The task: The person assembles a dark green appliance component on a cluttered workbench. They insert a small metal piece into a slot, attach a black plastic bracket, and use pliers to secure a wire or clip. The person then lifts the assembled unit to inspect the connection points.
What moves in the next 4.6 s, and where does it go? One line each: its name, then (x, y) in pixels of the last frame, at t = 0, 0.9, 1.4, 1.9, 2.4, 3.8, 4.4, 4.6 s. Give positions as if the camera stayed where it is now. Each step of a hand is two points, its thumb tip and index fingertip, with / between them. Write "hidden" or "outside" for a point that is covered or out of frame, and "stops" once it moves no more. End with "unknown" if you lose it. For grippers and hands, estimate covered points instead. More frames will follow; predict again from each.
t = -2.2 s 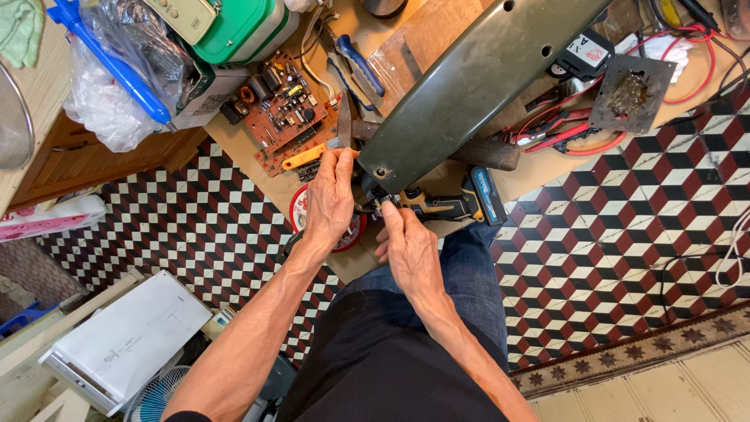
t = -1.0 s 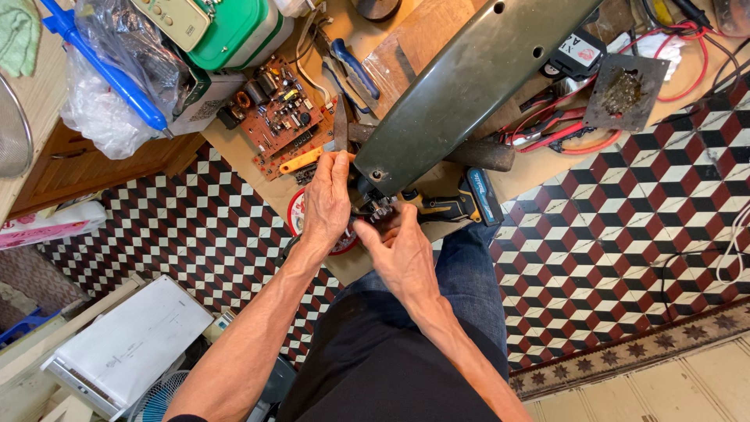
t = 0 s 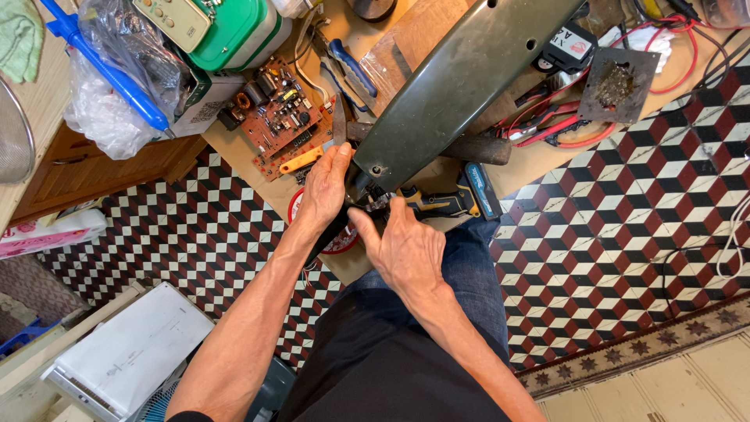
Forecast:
black plastic neck bracket: (327, 236) (330, 232) (335, 229) (332, 241) (345, 230) stops
round black knob: (375, 206) (374, 209) (367, 212) (372, 200) (377, 189) (374, 170) (381, 165) (380, 161)
left hand: (344, 145)/(354, 161) (344, 144)/(353, 157) (338, 150)/(339, 162) (403, 201)/(352, 175) (415, 202)/(363, 154) (416, 198)/(369, 155) (419, 200)/(387, 172) (416, 202)/(385, 175)
right hand: (355, 218)/(390, 212) (353, 211)/(386, 206) (369, 228)/(381, 206) (382, 214)/(362, 195) (398, 192)/(358, 189) (385, 182)/(366, 160) (388, 180)/(385, 147) (389, 176)/(381, 146)

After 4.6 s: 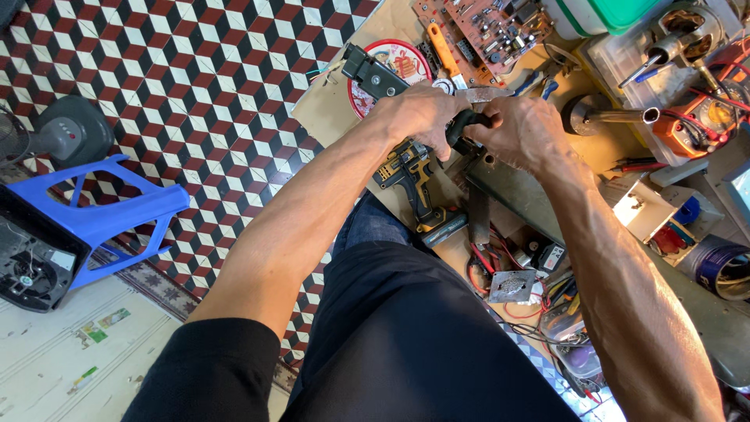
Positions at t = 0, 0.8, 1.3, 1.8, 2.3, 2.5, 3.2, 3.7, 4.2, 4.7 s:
black plastic neck bracket: (384, 80) (396, 77) (392, 76) (391, 75) (397, 69) (402, 69) (472, 127) (429, 89) (401, 82) (408, 74)
round black knob: (477, 120) (471, 112) (467, 108) (462, 111) (461, 114) (466, 116) (486, 131) (459, 157) (451, 162) (411, 152)
small metal bolt: hidden hidden hidden hidden hidden hidden hidden hidden (463, 157) (425, 143)
left hand: (440, 161)/(455, 123) (453, 146)/(489, 83) (461, 143)/(480, 87) (458, 128)/(466, 99) (454, 132)/(459, 106) (460, 131)/(464, 107) (474, 149)/(496, 121) (446, 168)/(474, 145) (430, 174)/(483, 118) (435, 165)/(485, 119)
right hand: (469, 133)/(486, 117) (469, 113)/(484, 100) (463, 112)/(481, 99) (539, 127)/(529, 121) (416, 188)/(455, 157) (411, 180)/(461, 156) (423, 178)/(451, 159) (458, 166)/(446, 156) (466, 164)/(445, 159) (410, 161)/(426, 158)

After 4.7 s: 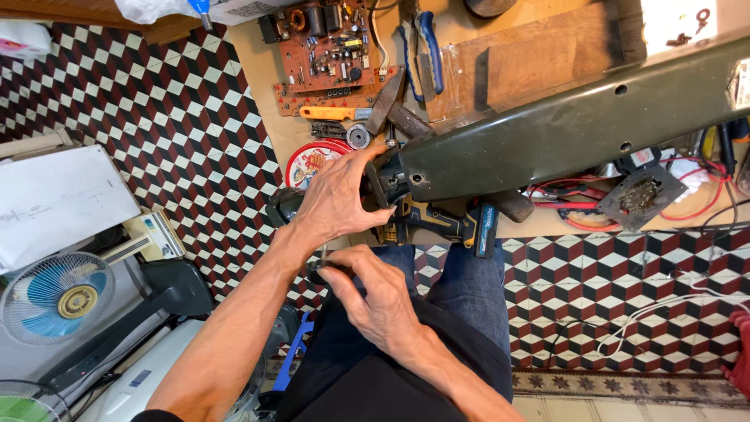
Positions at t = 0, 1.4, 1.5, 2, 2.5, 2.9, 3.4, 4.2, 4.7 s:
black plastic neck bracket: (291, 204) (331, 205) (329, 204) (330, 201) (346, 194) (352, 189) (358, 183) (303, 200) (302, 201)
round black knob: (319, 272) (397, 238) (395, 238) (395, 240) (396, 238) (398, 236) (401, 232) (403, 226) (409, 223)
small metal bolt: (323, 253) (403, 224) (402, 224) (404, 220) (404, 221) (404, 219) (410, 214) (406, 208) (409, 206)
left hand: (388, 215)/(379, 144) (380, 198)/(385, 144) (377, 196)/(381, 142) (379, 188)/(385, 141) (389, 202)/(388, 139) (388, 201)/(386, 136) (388, 203)/(387, 138) (394, 210)/(383, 143) (394, 210)/(383, 146)
right hand: (327, 276)/(335, 261) (410, 239)/(403, 219) (410, 238)/(404, 218) (411, 239)/(405, 222) (412, 238)/(406, 217) (413, 237)/(406, 215) (418, 232)/(413, 206) (414, 231)/(409, 204) (424, 226)/(410, 205)

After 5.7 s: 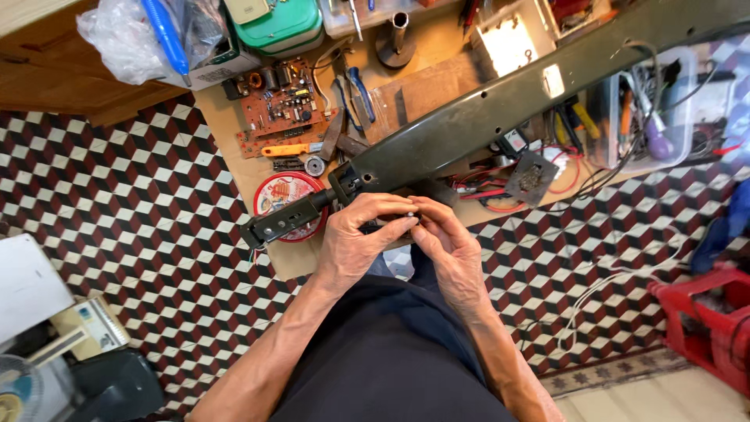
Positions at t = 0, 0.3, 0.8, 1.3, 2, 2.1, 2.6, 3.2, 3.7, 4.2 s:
round black knob: (400, 228) (407, 231) (446, 231) (542, 233) (555, 232) (554, 234) (567, 228) (589, 202) (595, 60) outside
small metal bolt: (411, 216) (450, 220) (514, 227) (533, 218) (568, 201) (568, 203) (582, 203) (595, 117) (610, 19) outside
left hand: (408, 224)/(412, 207) (400, 219)/(406, 209) (433, 210)/(441, 205) (563, 224)/(554, 207) (569, 256)/(549, 216) (569, 255)/(549, 219) (595, 264)/(556, 215) (608, 228)/(609, 203) (579, 93)/(600, 42) outside
right hand: (420, 234)/(418, 206) (426, 249)/(424, 210) (529, 225)/(510, 217) (560, 202)/(547, 189) (594, 206)/(570, 189) (591, 209)/(569, 194) (598, 209)/(578, 196) (620, 160)/(598, 151) (614, 32)/(588, 50) outside

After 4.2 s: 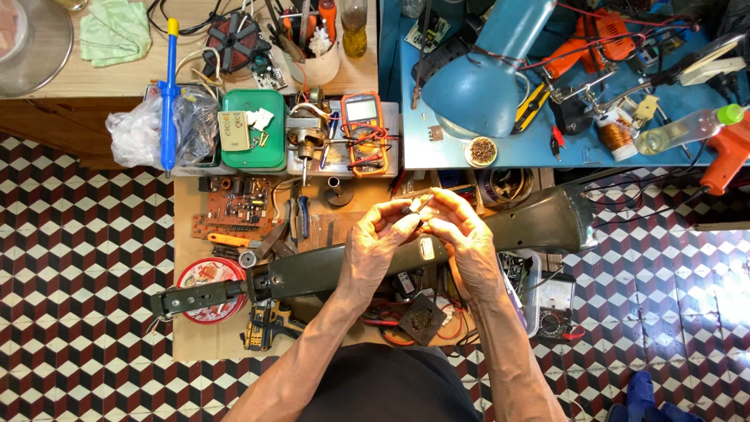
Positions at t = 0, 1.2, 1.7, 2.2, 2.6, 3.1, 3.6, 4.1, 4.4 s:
round black knob: (422, 216) (385, 235) (390, 231) (395, 225) (404, 222) (415, 217) (429, 211) (442, 197) (447, 194)
small metal bolt: (418, 204) hidden hidden (410, 225) (412, 230) (427, 230) (434, 196) (445, 178) (449, 179)
left hand: (409, 219)/(413, 202) (390, 246)/(376, 223) (403, 244)/(397, 221) (403, 238)/(395, 217) (404, 232)/(402, 216) (415, 227)/(419, 207) (418, 204)/(421, 196) (430, 191)/(443, 177) (437, 189)/(449, 176)
right hand: (436, 222)/(435, 198) (411, 230)/(404, 228) (421, 221)/(411, 227) (421, 233)/(415, 219) (422, 234)/(420, 226) (436, 222)/(428, 227) (441, 205)/(433, 195) (455, 187)/(451, 178) (462, 175)/(456, 171)

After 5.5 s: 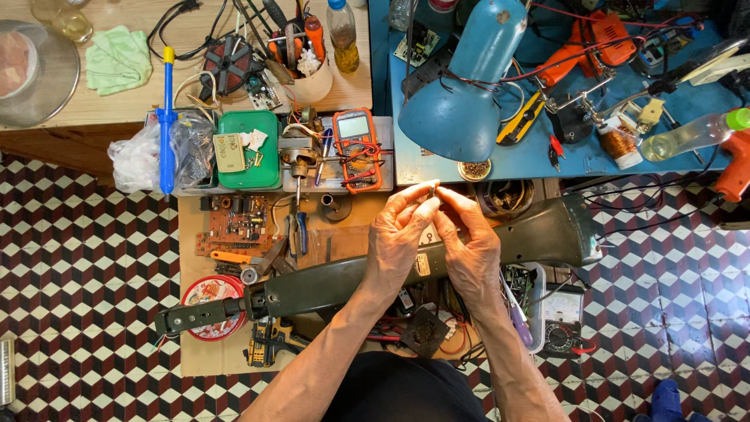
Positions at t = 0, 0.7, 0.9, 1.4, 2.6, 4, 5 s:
round black knob: (436, 205) (433, 212) (434, 214) (437, 215) (443, 213) (376, 244) (226, 374)
small metal bolt: (434, 190) (431, 194) (430, 197) (432, 196) (436, 198) (367, 229) hidden
left hand: (432, 206)/(432, 185) (423, 201)/(429, 189) (418, 199)/(431, 193) (422, 199)/(434, 196) (428, 201)/(435, 198) (355, 232)/(364, 225) (217, 361)/(235, 352)
right hand: (434, 215)/(441, 190) (426, 225)/(436, 202) (433, 223)/(438, 202) (430, 224)/(440, 206) (432, 221)/(447, 203) (395, 230)/(369, 243) (327, 335)/(339, 317)

